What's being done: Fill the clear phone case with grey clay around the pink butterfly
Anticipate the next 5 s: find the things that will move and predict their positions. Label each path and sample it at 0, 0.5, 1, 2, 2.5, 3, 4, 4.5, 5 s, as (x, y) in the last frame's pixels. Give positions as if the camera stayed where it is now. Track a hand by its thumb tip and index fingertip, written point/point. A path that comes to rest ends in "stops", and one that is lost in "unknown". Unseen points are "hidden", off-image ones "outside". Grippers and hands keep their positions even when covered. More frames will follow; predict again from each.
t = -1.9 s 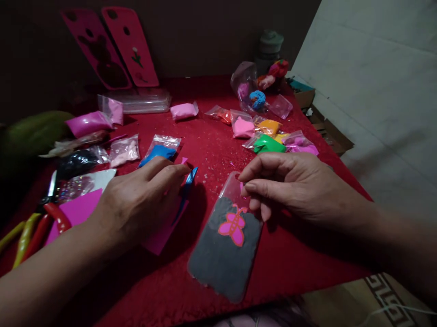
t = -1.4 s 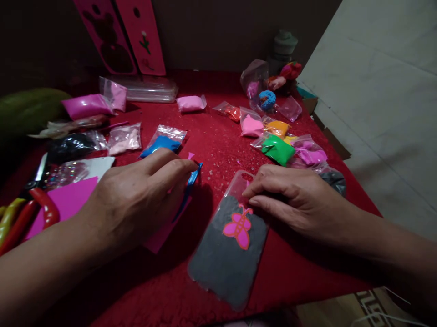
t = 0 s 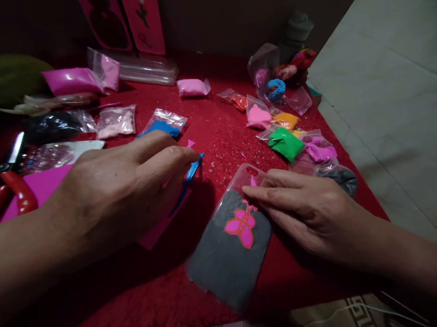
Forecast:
clear phone case with grey clay and pink butterfly: (231, 236) (231, 236) (231, 236) (231, 236) (231, 236) (231, 236) (247, 224) (237, 217) (242, 240)
pink plastic sculpting tool: (189, 145) (190, 145) (190, 145) hidden hidden hidden (169, 206) (171, 193) (174, 178)
left hand: (186, 167)/(187, 172) (185, 170)/(192, 164) (186, 170)/(193, 165) unknown
right hand: (267, 204)/(238, 195) (270, 205)/(250, 208) (263, 205)/(250, 206) (260, 208)/(253, 212) (270, 179)/(257, 179) (284, 172)/(267, 170) (282, 181)/(288, 177) (252, 169)/(238, 157) (247, 181)/(234, 176)

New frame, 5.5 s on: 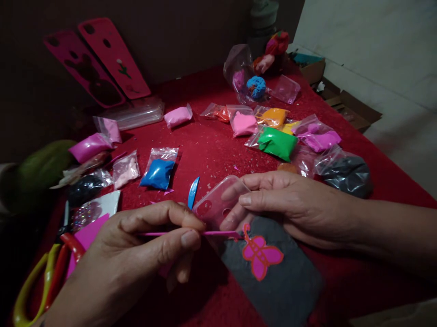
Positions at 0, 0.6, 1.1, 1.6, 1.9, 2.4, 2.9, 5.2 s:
pink plastic sculpting tool: (176, 233) (184, 234) (180, 232) (179, 235) (182, 237) stops
left hand: (205, 230)/(203, 239) (212, 230)/(204, 232) (207, 227)/(202, 238) (203, 229)/(198, 238) (201, 236)/(205, 234) (200, 238)/(204, 240) stops
right hand: (233, 205)/(223, 205) (234, 211)/(220, 209) (238, 212)/(225, 208) stops

